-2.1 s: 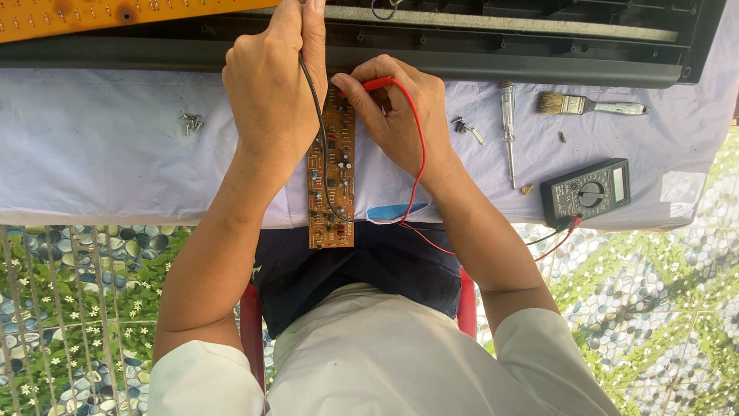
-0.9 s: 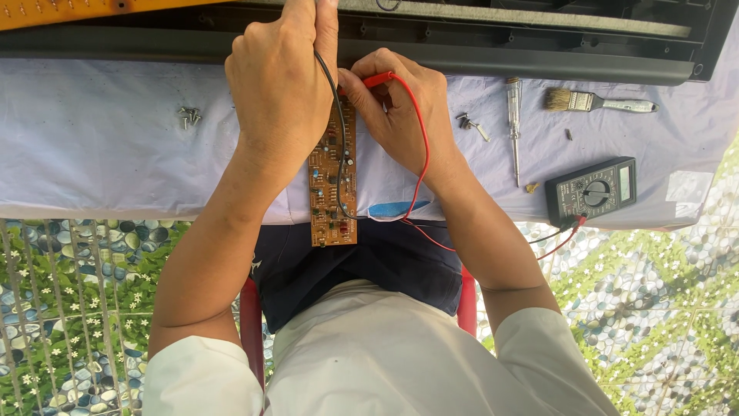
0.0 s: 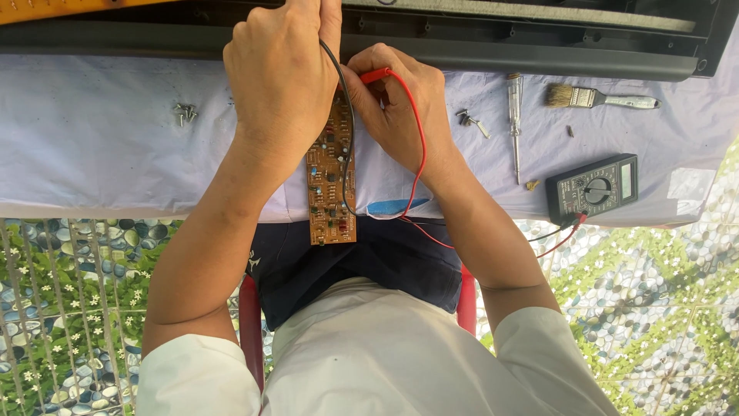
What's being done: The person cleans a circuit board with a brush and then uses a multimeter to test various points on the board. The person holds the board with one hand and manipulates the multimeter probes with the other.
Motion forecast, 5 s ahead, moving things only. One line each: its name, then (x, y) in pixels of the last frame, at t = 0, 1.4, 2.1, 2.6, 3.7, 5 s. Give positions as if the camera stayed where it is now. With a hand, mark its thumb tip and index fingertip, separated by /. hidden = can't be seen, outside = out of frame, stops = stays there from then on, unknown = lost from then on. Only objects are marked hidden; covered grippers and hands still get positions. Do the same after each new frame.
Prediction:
black multimeter probe: (322, 45) (321, 76) (320, 74) (321, 57) (320, 62) (311, 78)
left hand: outside/(306, 34) (328, 17)/(308, 43) (326, 17)/(308, 35) (326, 9)/(304, 54) (324, 18)/(303, 63) (318, 28)/(297, 68)

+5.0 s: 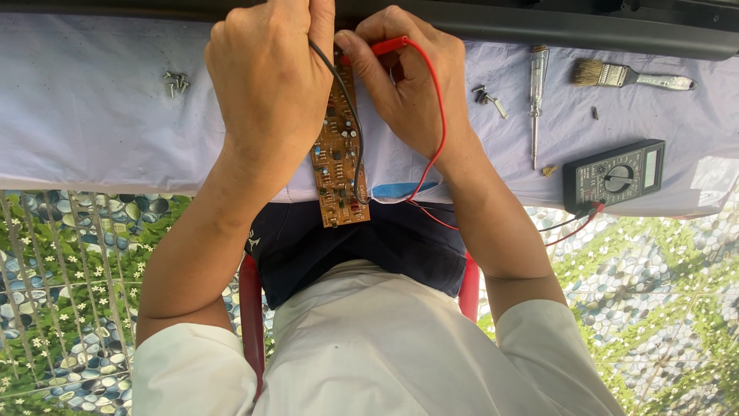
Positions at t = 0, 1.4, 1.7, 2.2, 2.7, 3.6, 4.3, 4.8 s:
red multimeter probe: (381, 47) (390, 48) (392, 51) (384, 64) (380, 78) (379, 89) (393, 64) (398, 75)
black multimeter probe: (313, 45) (321, 48) (312, 55) (299, 76) (303, 84) (304, 78) (274, 77) (250, 81)
left hand: outside/(298, 33) outside/(310, 32) outside/(310, 18) (311, 3)/(295, 49) (318, 12)/(303, 62) (306, 23)/(301, 72) (263, 9)/(277, 64) (232, 9)/(261, 75)
right hand: (342, 35)/(355, 53) (352, 35)/(368, 52) (355, 35)/(367, 55) (346, 52)/(359, 70) (341, 68)/(356, 75) (344, 83)/(356, 91) (360, 57)/(364, 71) (365, 61)/(365, 76)

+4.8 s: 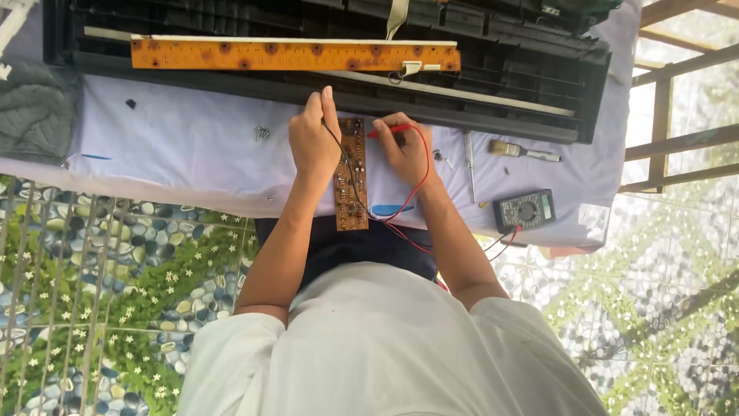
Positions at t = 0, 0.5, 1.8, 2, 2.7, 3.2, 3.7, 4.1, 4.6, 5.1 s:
red multimeter probe: (394, 129) (390, 131) (390, 133) (390, 133) (389, 132) (388, 134) (387, 135) (388, 135) (378, 140) (380, 138)
black multimeter probe: (323, 122) (323, 123) (324, 127) (323, 128) (324, 129) (321, 132) (325, 134) (321, 133) (327, 138) (328, 136)
left hand: (326, 91)/(327, 121) (327, 94)/(325, 120) (329, 95)/(331, 124) (325, 95)/(329, 126) (327, 96)/(330, 124) (325, 98)/(327, 126) (330, 102)/(332, 129) (322, 100)/(332, 128) (315, 105)/(319, 130) (316, 104)/(323, 128)
right hand: (377, 121)/(376, 130) (374, 124)/(375, 131) (373, 124)/(375, 133) (371, 125)/(373, 134) (372, 124)/(374, 133) (371, 127)/(373, 136) (370, 127)/(374, 136) (370, 127)/(373, 136) (363, 133)/(366, 138) (363, 133)/(366, 137)

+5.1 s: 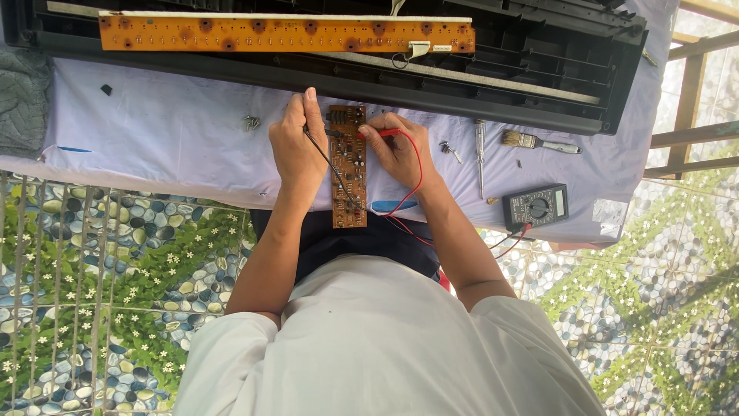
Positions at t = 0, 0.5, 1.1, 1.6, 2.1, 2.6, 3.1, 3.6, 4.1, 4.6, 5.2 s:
black multimeter probe: (323, 131) (325, 133) (320, 136) (319, 139) (320, 145) (327, 149) (333, 157) (331, 159) (334, 159) (338, 157) (344, 153)
left hand: (309, 95)/(317, 121) (308, 96)/(316, 125) (299, 97)/(305, 128) (298, 102)/(305, 133) (300, 110)/(308, 141) (315, 119)/(318, 148) (330, 126)/(330, 151) (323, 133)/(330, 159) (336, 122)/(338, 145) (341, 121)/(342, 143) (362, 121)/(347, 147)
right hand: (363, 127)/(366, 131) (362, 125)/(367, 131) (353, 123)/(356, 128) (352, 120)/(355, 127) (352, 121)/(354, 128) (352, 122)/(355, 128) (353, 123)/(355, 128) (376, 116)/(377, 125) (372, 119)/(376, 128) stops

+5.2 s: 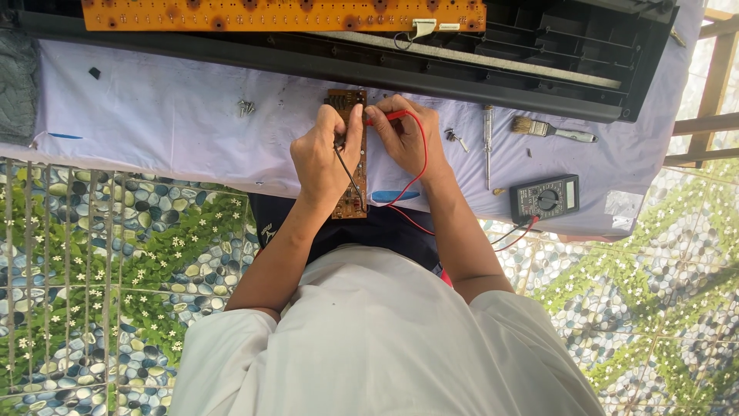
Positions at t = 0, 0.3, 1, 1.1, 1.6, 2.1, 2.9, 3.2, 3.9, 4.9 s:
red multimeter probe: (389, 117) (388, 115) (391, 118) (390, 119) (390, 119) (391, 120) (389, 123) (384, 128) (377, 132) (377, 132)
black multimeter probe: (339, 142) (339, 141) (332, 146) (332, 146) (333, 145) (332, 147) (328, 151) (314, 159) stops
left hand: (359, 108)/(343, 136) (358, 109)/(344, 140) (346, 112)/(335, 148) (346, 112)/(336, 148) (343, 112)/(336, 146) (340, 114)/(336, 149) (337, 119)/(330, 155) (323, 126)/(316, 162) stops
right hand: (367, 108)/(373, 115) (367, 108)/(373, 116) (369, 108)/(373, 118) (369, 108)/(374, 119) (369, 109)/(373, 120) (370, 110)/(376, 122) (367, 113)/(373, 125) (361, 120)/(368, 131) (356, 125)/(360, 135) (354, 126)/(360, 135)

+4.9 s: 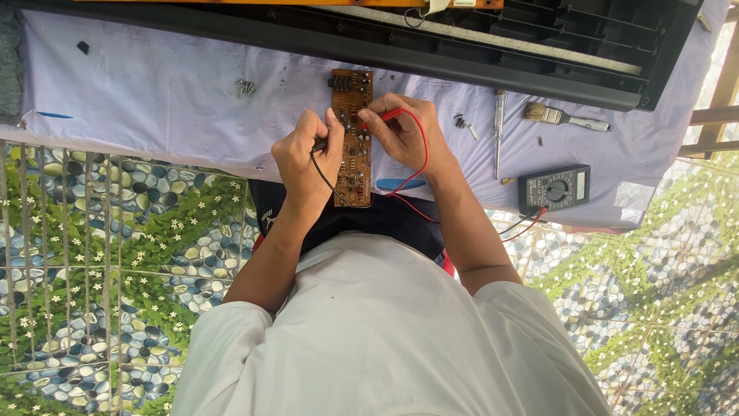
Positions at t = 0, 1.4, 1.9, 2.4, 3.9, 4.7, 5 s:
black multimeter probe: (320, 144) (320, 149) (305, 141) (312, 135) (318, 128) (304, 136) (305, 136)
left hand: (328, 112)/(322, 148) (329, 117)/(322, 154) (311, 108)/(307, 145) (319, 102)/(315, 138) (324, 94)/(322, 131) (308, 103)/(306, 139) (309, 103)/(307, 139)

